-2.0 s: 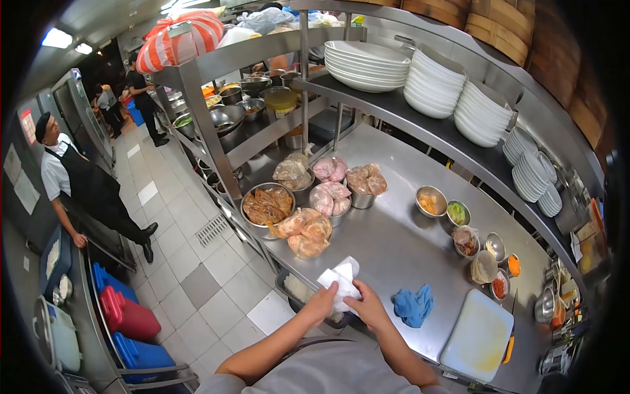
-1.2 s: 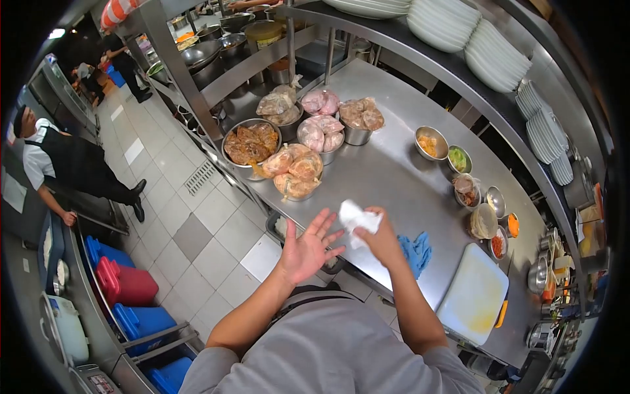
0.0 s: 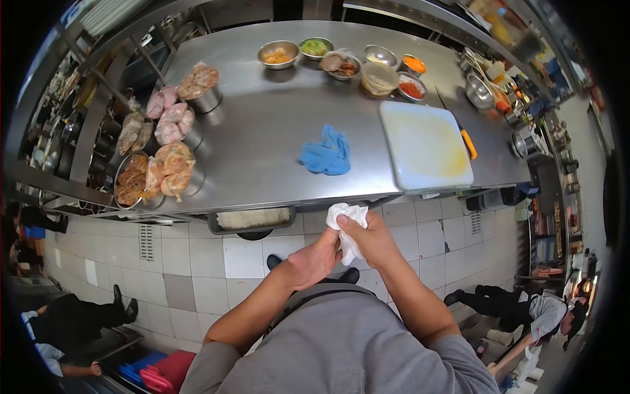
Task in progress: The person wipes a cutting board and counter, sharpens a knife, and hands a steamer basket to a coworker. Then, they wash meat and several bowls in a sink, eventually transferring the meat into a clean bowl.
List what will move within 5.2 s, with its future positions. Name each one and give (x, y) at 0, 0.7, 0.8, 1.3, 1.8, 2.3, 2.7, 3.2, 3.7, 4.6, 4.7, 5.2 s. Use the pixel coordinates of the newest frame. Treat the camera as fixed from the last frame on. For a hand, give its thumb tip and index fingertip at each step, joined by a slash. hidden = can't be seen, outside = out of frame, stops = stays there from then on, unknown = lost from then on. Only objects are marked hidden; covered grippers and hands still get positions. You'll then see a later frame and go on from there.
white paper towel: (348, 227) (506, 257) (510, 252) (534, 207) (557, 190) (564, 190) (566, 190) (566, 183) (565, 180) (560, 209) (560, 211) (532, 200)
left hand: (280, 251)/(350, 209) (498, 243)/(503, 249) (503, 234)/(507, 244) (535, 187)/(532, 207) (559, 185)/(554, 190) (566, 191)/(562, 189) (568, 190)/(563, 188) (567, 181)/(563, 180) (566, 180)/(562, 178) (563, 211)/(564, 206) (561, 212)/(562, 209) (533, 198)/(531, 197)
right hand: (340, 212)/(333, 216) (508, 248)/(499, 251) (512, 244)/(504, 246) (533, 201)/(528, 204) (558, 184)/(554, 185) (565, 188)/(561, 187) (566, 188)/(563, 187) (565, 182)/(563, 180) (564, 179)/(562, 177) (560, 209)/(554, 207) (562, 212)/(556, 210) (551, 230)/(548, 231)

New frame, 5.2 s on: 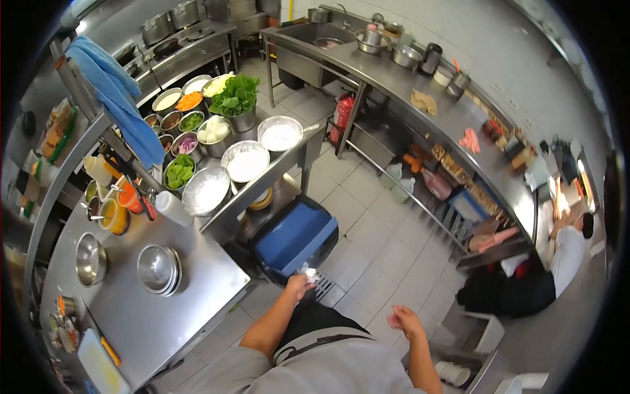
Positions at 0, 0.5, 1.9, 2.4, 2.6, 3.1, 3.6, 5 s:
small blue cloth: (92, 392) (92, 392) (92, 392) (92, 392) (92, 392) (92, 387) outside (419, 344)
left hand: (309, 272)/(309, 268) (305, 285)/(302, 283) outside outside outside outside/(85, 392) outside (398, 225)/(396, 226)
right hand: (396, 306)/(393, 306) (415, 281)/(416, 283) (218, 347)/(222, 346) (170, 384)/(171, 380) (162, 383)/(164, 377) outside outside (425, 339)/(432, 338)

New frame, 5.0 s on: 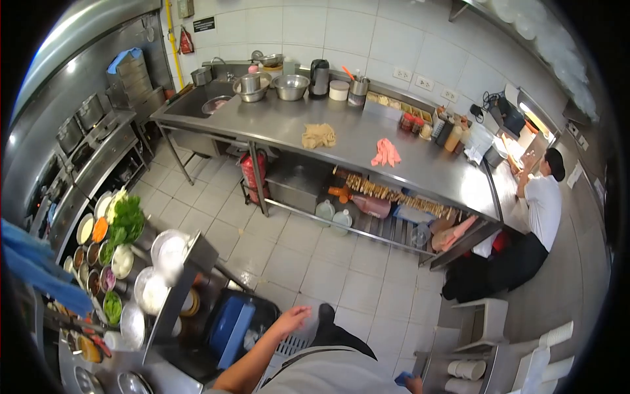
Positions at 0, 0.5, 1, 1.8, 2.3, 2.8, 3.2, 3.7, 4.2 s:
small blue cloth: (404, 379) (303, 153) (264, 111) (229, 106) (230, 106) (232, 106) (232, 105) (232, 105) (220, 96)
left hand: (308, 310)/(310, 306) (254, 217)/(255, 219) (208, 144)/(210, 146) (209, 79)/(210, 76) (233, 70)/(233, 69) (234, 68)/(235, 67) (223, 69)/(224, 66) (215, 74)/(217, 76) (211, 71)/(213, 74)
right hand: (405, 376)/(414, 372) (309, 138)/(309, 139) (263, 114)/(266, 109) (222, 103)/(223, 99) (219, 102)/(222, 97) (221, 102)/(224, 97) (221, 102)/(224, 97) (221, 101)/(224, 97) (216, 87)/(218, 88)

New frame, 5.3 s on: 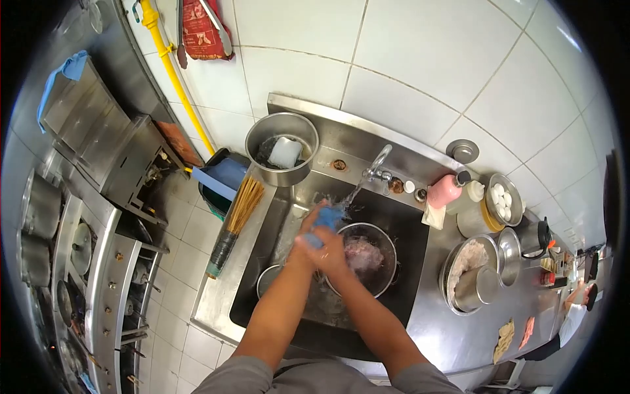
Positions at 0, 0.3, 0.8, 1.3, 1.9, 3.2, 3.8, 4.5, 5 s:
small blue cloth: (326, 223) (327, 214) (341, 206) (325, 225) (347, 220) (332, 212) (334, 220) (339, 206) (354, 207)
left hand: (324, 200)/(331, 205) (315, 193)/(324, 198) (330, 194)/(327, 182) (312, 204)/(332, 203) (327, 196)/(338, 207) (328, 198)/(340, 207) (331, 185)/(340, 194) (335, 189)/(344, 198) (347, 170)/(356, 181)
right hand: (307, 236)/(314, 231) (325, 210)/(329, 211) (331, 222)/(338, 203) (299, 233)/(312, 212) (346, 198)/(351, 193) (329, 214)/(336, 208) (341, 207)/(344, 204) (340, 220)/(341, 203) (371, 183)/(361, 181)

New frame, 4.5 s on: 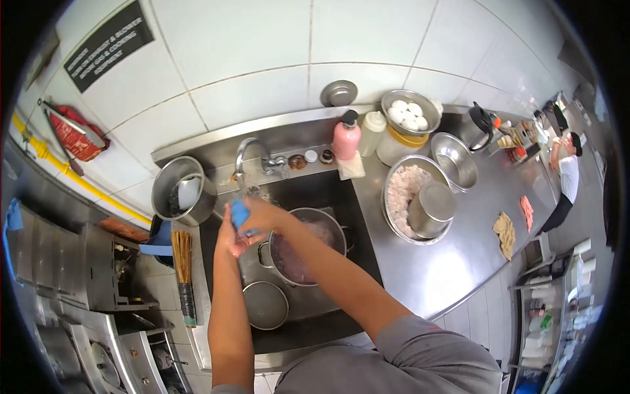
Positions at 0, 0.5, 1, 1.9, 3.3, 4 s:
small blue cloth: (240, 215) (252, 208) (241, 210) (319, 288) outside (474, 345)
left hand: (229, 203)/(244, 204) (226, 182)/(245, 184) (248, 208)/(249, 197) (310, 284)/(308, 272) (305, 218)/(315, 218) (472, 339)/(474, 323)
right hand: (243, 227)/(241, 211) (250, 180)/(247, 182) (221, 201)/(208, 190) (312, 256)/(309, 259) (405, 393)/(406, 392) (489, 336)/(485, 334)

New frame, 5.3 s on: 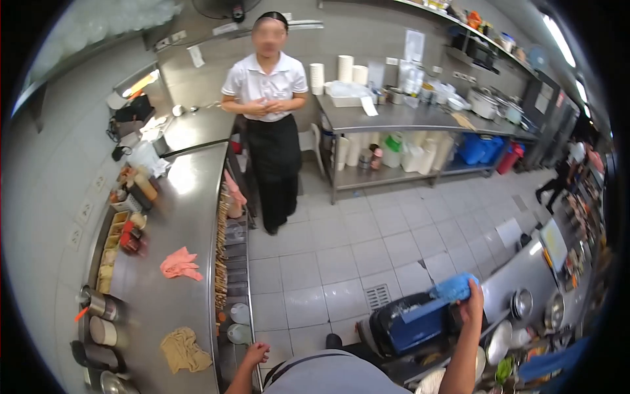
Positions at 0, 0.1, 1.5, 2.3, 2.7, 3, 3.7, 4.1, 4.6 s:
left hand: (268, 343)/(267, 345) (267, 345)/(265, 348) outside unknown
right hand: (472, 277)/(469, 276) (474, 269)/(471, 269) (239, 371)/(244, 371) unknown

